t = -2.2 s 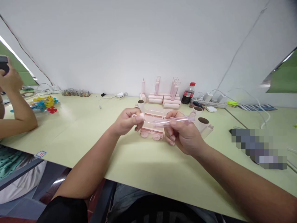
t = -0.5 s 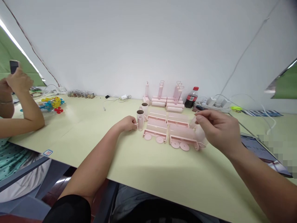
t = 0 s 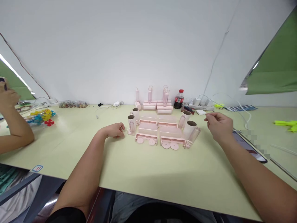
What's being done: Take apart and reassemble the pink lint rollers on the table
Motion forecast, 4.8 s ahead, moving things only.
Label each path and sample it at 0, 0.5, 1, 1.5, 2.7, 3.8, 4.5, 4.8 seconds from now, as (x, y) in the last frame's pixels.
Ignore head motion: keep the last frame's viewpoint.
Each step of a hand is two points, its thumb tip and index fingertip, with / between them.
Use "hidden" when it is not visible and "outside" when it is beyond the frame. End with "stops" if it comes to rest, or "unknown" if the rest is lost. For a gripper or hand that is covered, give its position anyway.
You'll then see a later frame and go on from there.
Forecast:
white lint roll: (189, 129) (189, 129) (189, 129) (190, 130) (155, 132) (163, 142) (161, 137) (153, 133)
pink roll end disc: (174, 146) (174, 146) (174, 146) (174, 146) (173, 146) (169, 139) (167, 135) (153, 124)
left hand: (122, 138)/(124, 131) (125, 132)/(125, 130) (125, 131)/(126, 130) (131, 117)/(131, 118) (161, 130)/(153, 122) (171, 149)/(171, 137) (167, 142)/(166, 132) (155, 128)/(153, 119)
right hand: (206, 115)/(206, 117) (193, 126)/(192, 128) (199, 119)/(199, 117) (186, 126)/(190, 116) (176, 147)/(176, 146) (173, 142)/(174, 141) (181, 143)/(189, 126) (175, 140)/(172, 136)

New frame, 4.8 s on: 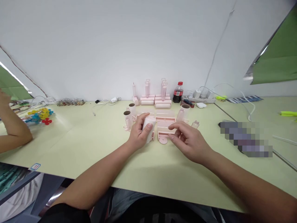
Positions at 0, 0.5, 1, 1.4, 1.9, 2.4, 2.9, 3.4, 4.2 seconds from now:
white lint roll: (148, 129) (159, 133) (157, 131) (152, 124) (158, 129) (157, 126) (159, 138) (147, 125) (161, 138)
pink roll end disc: (150, 120) (147, 128) (146, 126) (141, 123) (144, 129) (145, 130) hidden hidden hidden
pink roll end disc: (163, 141) (166, 146) (167, 148) (171, 129) (170, 129) (168, 121) (165, 127) (149, 113) (164, 125)
pink roller housing: (164, 135) (164, 135) (164, 135) (164, 135) (164, 135) (164, 135) (164, 139) (164, 142) (169, 148)
left hand: (151, 124)/(149, 115) (150, 121)/(141, 131) (149, 120)/(140, 130) (143, 118)/(139, 119) (153, 126)/(154, 125) (160, 129)/(158, 125) (165, 142)/(165, 123) (153, 124)/(146, 112) (169, 142)/(162, 124)
right hand: (171, 135)/(168, 131) (167, 149)/(166, 149) (168, 150)/(165, 148) (170, 132)/(172, 125) (170, 132)/(171, 124) (183, 126)/(196, 115) (164, 141)/(163, 125) (167, 143)/(165, 142) (171, 141)/(166, 133)

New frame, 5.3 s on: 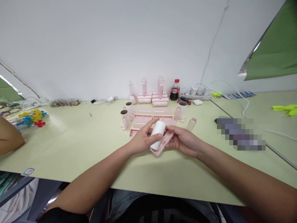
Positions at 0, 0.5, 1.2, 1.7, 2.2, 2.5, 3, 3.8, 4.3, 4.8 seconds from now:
pink roll end disc: (161, 122) (168, 130) (166, 136) (164, 135) (164, 135) (165, 135) (164, 134) (163, 131) stops
pink roller housing: (165, 142) (168, 139) (166, 143) (166, 134) (167, 134) (168, 135) (167, 134) stops
left hand: (163, 135)/(159, 119) (160, 145)/(166, 125) (163, 144)/(167, 130) (162, 144)/(164, 128) (163, 145)/(164, 127) (163, 145)/(164, 128) (163, 143)/(164, 127) (164, 139)/(163, 128) stops
right hand: (166, 127)/(160, 130) (167, 128)/(159, 130) (164, 136)/(162, 136) (163, 136)/(166, 137) (164, 136)/(170, 138) (164, 136)/(171, 139) (163, 136)/(168, 139) (163, 134)/(160, 132) stops

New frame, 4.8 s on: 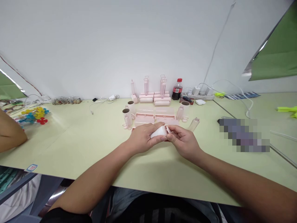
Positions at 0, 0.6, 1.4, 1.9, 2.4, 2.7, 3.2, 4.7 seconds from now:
white lint roll: (159, 132) (149, 128) (144, 125) (145, 126) (146, 126) (155, 135) (166, 142) (164, 140)
pink roller housing: (168, 132) (156, 131) (151, 127) (152, 128) (152, 127) (159, 141) (168, 149) (166, 147)
clear pink roller handle: (194, 125) (194, 124) (194, 123) (193, 124) (193, 124) (194, 123) (195, 119) (160, 137)
pink handle cap with loop: hidden hidden (189, 137) (189, 137) (189, 137) (189, 137) (189, 137) (170, 135)
left hand: (166, 138)/(167, 127) (152, 122)/(155, 116) (150, 119)/(147, 116) (151, 120)/(149, 118) (152, 120)/(150, 118) (164, 136)/(157, 126) (165, 145)/(167, 139) (166, 141)/(165, 135)
right hand: (166, 134)/(163, 132) (181, 128)/(178, 117) (187, 127)/(188, 122) (185, 127)/(187, 124) (183, 128)/(187, 125) (184, 129)/(188, 126) (184, 124)/(190, 124) (170, 137)/(174, 139)

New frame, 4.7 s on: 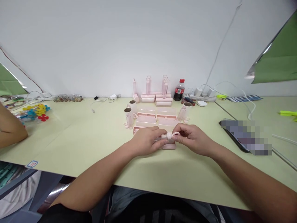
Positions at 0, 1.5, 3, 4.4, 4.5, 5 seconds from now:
pink handle cap with loop: (172, 135) (170, 141) (169, 139) stops
left hand: (168, 141)/(167, 135) (169, 148)/(160, 143) (169, 148)/(158, 141) (170, 148)/(159, 140) (170, 148)/(158, 140) (170, 144)/(162, 138)
right hand: (171, 137)/(175, 139) (169, 144)/(176, 151) (164, 141)/(176, 148) (164, 136)/(174, 148) (165, 135)/(174, 147) (166, 133)/(177, 146)

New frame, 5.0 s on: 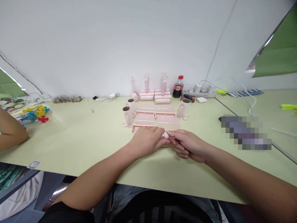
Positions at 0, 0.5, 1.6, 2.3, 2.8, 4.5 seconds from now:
white lint roll: hidden (161, 137) (160, 131) (150, 121) (154, 123) (180, 100)
pink roller housing: (166, 144) (166, 144) (163, 140) (158, 125) (160, 129) (185, 108)
clear pink roller handle: (162, 135) (162, 129) (170, 126) (173, 140) (173, 142) (184, 127)
pink handle cap with loop: (167, 135) (177, 129) hidden (189, 155) (189, 155) (190, 143)
translucent roller cover: (168, 124) (168, 124) (168, 124) (168, 124) (168, 124) (174, 121)
left hand: (169, 142)/(161, 136) (163, 130)/(160, 126) (165, 144)/(159, 131) (157, 124)/(155, 116) (160, 129)/(157, 119) (169, 123)/(172, 118)
right hand: (165, 131)/(176, 143) (169, 134)/(167, 121) (173, 132)/(168, 126) (167, 135)/(166, 142) (165, 134)/(168, 143) (180, 119)/(178, 122)

